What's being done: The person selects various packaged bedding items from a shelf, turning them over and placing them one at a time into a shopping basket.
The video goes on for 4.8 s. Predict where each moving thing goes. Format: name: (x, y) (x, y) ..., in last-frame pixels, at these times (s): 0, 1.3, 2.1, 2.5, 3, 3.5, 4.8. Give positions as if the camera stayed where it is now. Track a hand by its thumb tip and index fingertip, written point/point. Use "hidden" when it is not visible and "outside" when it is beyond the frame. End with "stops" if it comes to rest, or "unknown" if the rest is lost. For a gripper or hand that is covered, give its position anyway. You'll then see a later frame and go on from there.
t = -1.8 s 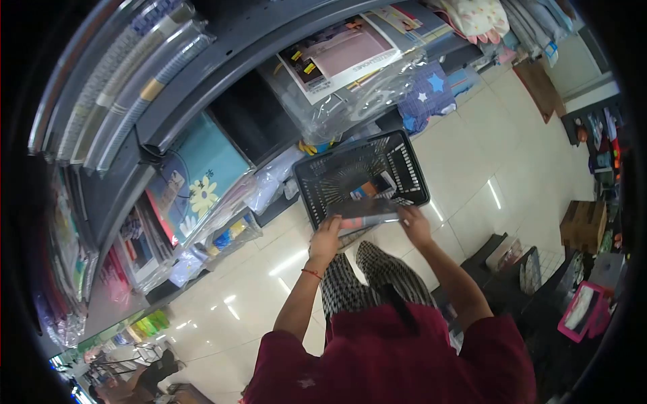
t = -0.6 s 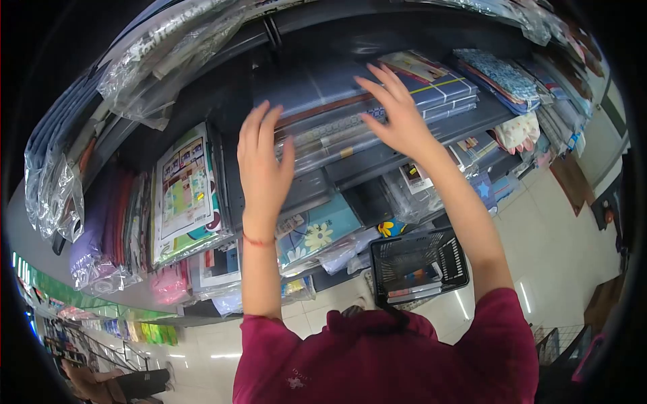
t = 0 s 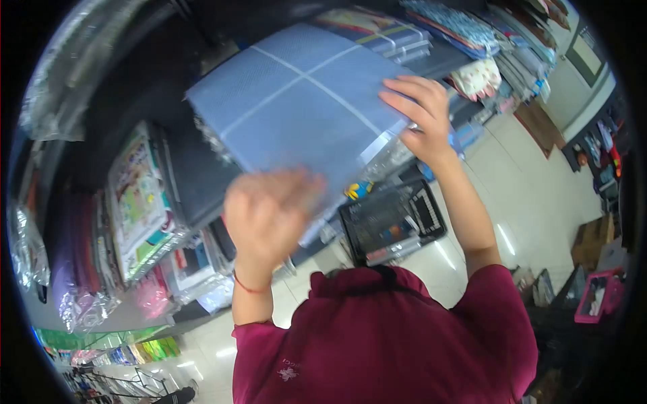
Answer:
blue bedding pack with white grid lines: (300, 106) (382, 238) (391, 246) stops
gray striped bedding pack with blue and yellow label: (245, 88) (245, 88) (245, 88) (242, 72) (416, 229) (389, 228) (388, 239)
left hand: (303, 201)/(316, 187) (367, 255)/(363, 247) (211, 121)/(200, 98) (223, 148)/(220, 121) (412, 302)/(429, 296) (372, 253)/(374, 241) (217, 163)/(205, 140)
right hand: (395, 116)/(386, 95) (403, 245)/(400, 234) (288, 79)/(278, 47) (316, 92)/(298, 67) (478, 237)/(479, 231) (414, 238)/(408, 229) (312, 100)/(301, 75)

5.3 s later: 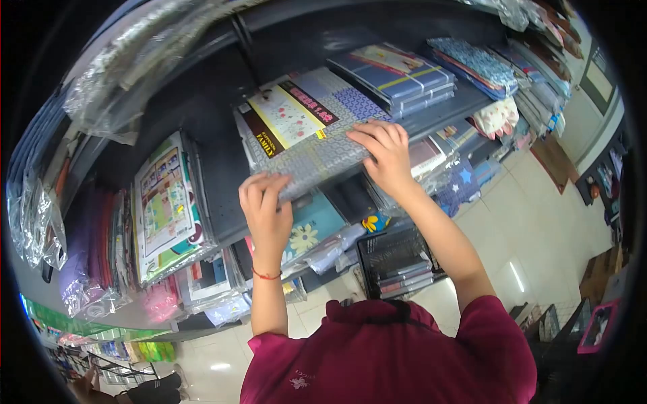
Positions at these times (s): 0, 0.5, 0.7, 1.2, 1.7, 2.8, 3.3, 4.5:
gray and purple patterned bedding pack with black label: (311, 126) (431, 255) (428, 253) (395, 258) (401, 264) stops
gray patchwork bedding pack with pink label: (304, 147) (304, 147) (304, 147) (304, 147) (304, 147) (301, 132) (421, 252) (399, 256)
left hand: (284, 200)/(291, 181) (465, 323)/(474, 314) (439, 297)/(445, 285) (380, 275)/(380, 267) (378, 294)/(372, 280) (273, 197)/(272, 185) (436, 320)/(449, 323) (385, 289)/(380, 277)
right hand: (369, 156)/(353, 135) (483, 264)/(487, 257) (469, 268)/(466, 257) (414, 267)/(407, 259) (428, 289)/(425, 281) (365, 154)/(354, 135) (483, 247)/(493, 238) (440, 291)/(439, 281)

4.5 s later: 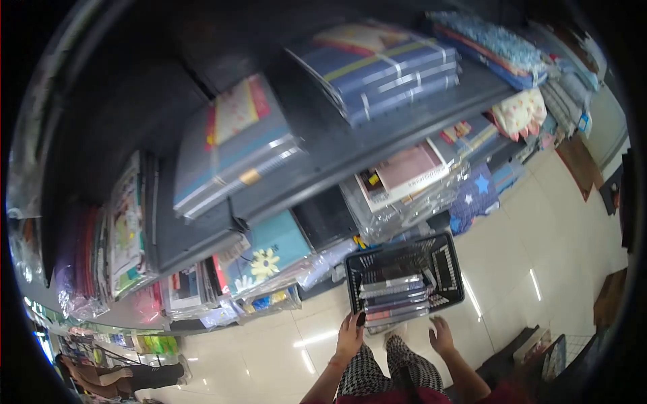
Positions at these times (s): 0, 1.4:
gray-blue bedding pack with turquoise stripe and pink label: (233, 139) (281, 168)
left hand: (361, 325)/(357, 311) (184, 251)/(167, 233)
right hand: (431, 330)/(431, 318) (298, 216)/(285, 187)

